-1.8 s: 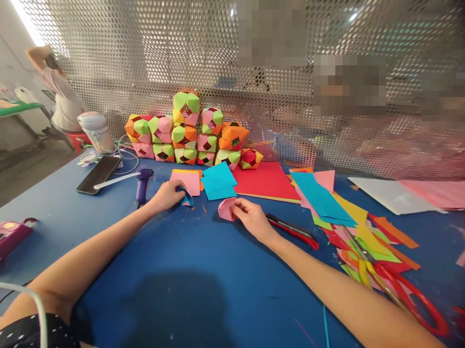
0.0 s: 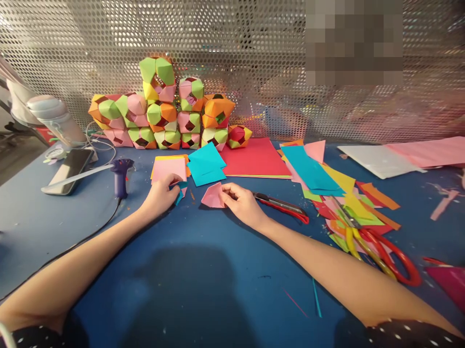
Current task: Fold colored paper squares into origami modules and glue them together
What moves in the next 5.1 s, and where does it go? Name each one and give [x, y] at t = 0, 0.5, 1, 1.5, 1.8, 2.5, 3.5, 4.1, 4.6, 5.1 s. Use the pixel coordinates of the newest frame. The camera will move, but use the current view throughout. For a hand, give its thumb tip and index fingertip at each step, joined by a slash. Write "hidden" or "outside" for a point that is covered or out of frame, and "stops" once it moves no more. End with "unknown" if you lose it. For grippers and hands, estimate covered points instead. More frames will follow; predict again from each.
folded pink origami module: [213, 196] [212, 196] [207, 209] [205, 218] stops
blue and pink origami piece: [180, 191] [161, 197] stops
pink paper square: [169, 169] [169, 169] [169, 169] [169, 169] [169, 169] [177, 163] [180, 162] stops
left hand: [177, 188]/[183, 186] [196, 190]/[196, 183] [201, 207]/[204, 205] [200, 214]/[207, 212] [199, 216]/[207, 215] stops
right hand: [221, 194]/[220, 197] [220, 194]/[220, 196] [212, 208]/[208, 205] [207, 185]/[204, 185] [183, 184]/[180, 180] [189, 169]/[191, 174] [181, 177]/[183, 178] [185, 177]/[183, 179] [182, 166]/[186, 170] [187, 176]/[182, 177]

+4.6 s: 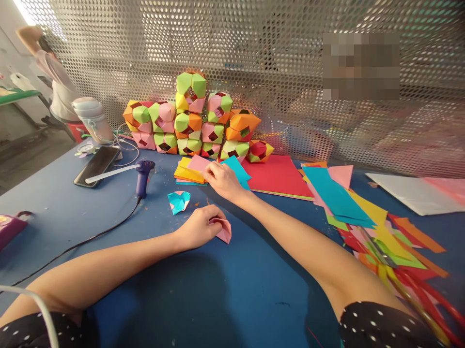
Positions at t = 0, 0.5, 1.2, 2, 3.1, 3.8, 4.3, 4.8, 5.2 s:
folded pink origami module: [224, 230] [224, 230] [218, 211] [218, 212] [218, 196] stops
yellow paper square: [190, 171] [192, 177] [217, 163] [269, 218] [253, 242] [249, 248] [247, 255] [244, 256] [248, 256]
left hand: [214, 226]/[226, 228] [215, 226]/[225, 227] [214, 214]/[222, 212] [214, 209]/[221, 202] [241, 220]/[238, 214] [227, 224]/[232, 227] [222, 229]/[225, 234] [226, 234]/[224, 236] [230, 236]/[231, 234]
right hand: [203, 172]/[206, 176] [207, 182]/[202, 183] [230, 159]/[234, 162] [289, 211]/[291, 207] [264, 233]/[258, 216] [262, 242]/[251, 223] [263, 252]/[249, 245] [264, 260]/[260, 264] [275, 259]/[275, 268]

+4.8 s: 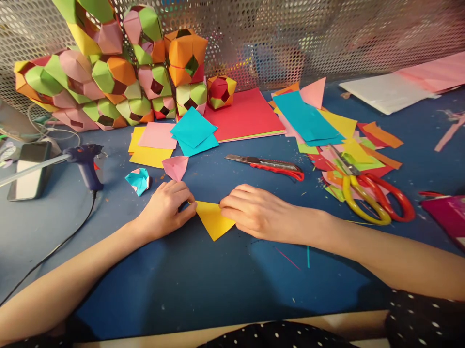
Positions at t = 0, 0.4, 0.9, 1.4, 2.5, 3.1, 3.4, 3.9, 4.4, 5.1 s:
yellow paper square: [214, 217] [218, 217] [220, 217] [220, 217] [220, 216] [216, 200] [217, 203] [217, 213] stops
left hand: [192, 204]/[193, 205] [197, 204]/[199, 201] [202, 219]/[213, 216] [215, 231]/[215, 225] [201, 208]/[204, 206] [197, 194]/[193, 189] [192, 198]/[196, 191] [188, 199]/[194, 204] stops
right hand: [232, 216]/[231, 219] [242, 211]/[244, 218] [249, 209]/[256, 218] [236, 204]/[235, 213] [231, 198]/[223, 186] [231, 195]/[221, 160] [230, 197]/[216, 170] [230, 203]/[218, 208] [225, 210]/[217, 210] [226, 219]/[225, 223]

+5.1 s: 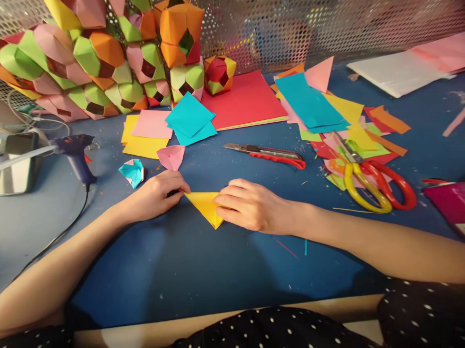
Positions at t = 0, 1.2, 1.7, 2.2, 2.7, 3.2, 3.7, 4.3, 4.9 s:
yellow paper square: [211, 207] [212, 207] [214, 209] [216, 209] [216, 207] [215, 205] [210, 190] [210, 192] [211, 207]
left hand: [183, 191]/[190, 196] [181, 191]/[190, 196] [205, 213]/[210, 211] [202, 211]/[203, 210] [200, 207]/[188, 202] [205, 210]/[212, 202] [193, 189]/[193, 185] [197, 191]/[196, 189] [185, 192]/[194, 195]
right hand: [223, 210]/[222, 214] [231, 220]/[226, 223] [231, 224]/[229, 223] [238, 219]/[240, 224] [262, 206]/[268, 216] [235, 201]/[236, 202] [226, 184]/[223, 152] [222, 192]/[214, 167] [224, 201]/[209, 201]

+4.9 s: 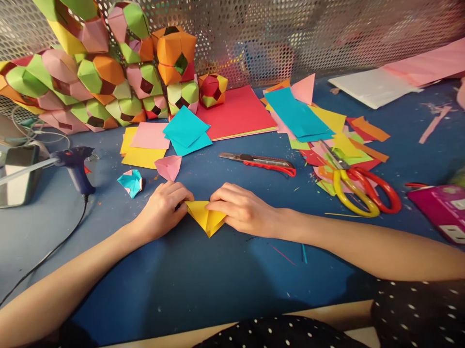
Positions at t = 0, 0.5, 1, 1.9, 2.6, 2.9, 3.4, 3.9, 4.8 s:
yellow paper square: [209, 216] [208, 217] [210, 216] [213, 216] [216, 216] [219, 219] [210, 202] [207, 206] [201, 200]
left hand: [183, 201]/[192, 204] [179, 202]/[189, 205] [180, 202]/[188, 207] [204, 224]/[197, 219] [208, 225]/[208, 209] [198, 213]/[202, 210] [201, 205]/[202, 201] [199, 199]/[202, 196] [194, 199]/[202, 190]
right hand: [221, 209]/[207, 210] [218, 213]/[210, 215] [220, 214]/[215, 215] [231, 213]/[232, 219] [238, 207]/[239, 213] [223, 205]/[218, 198] [218, 190]/[215, 180] [218, 190]/[214, 179] [216, 191]/[215, 176]

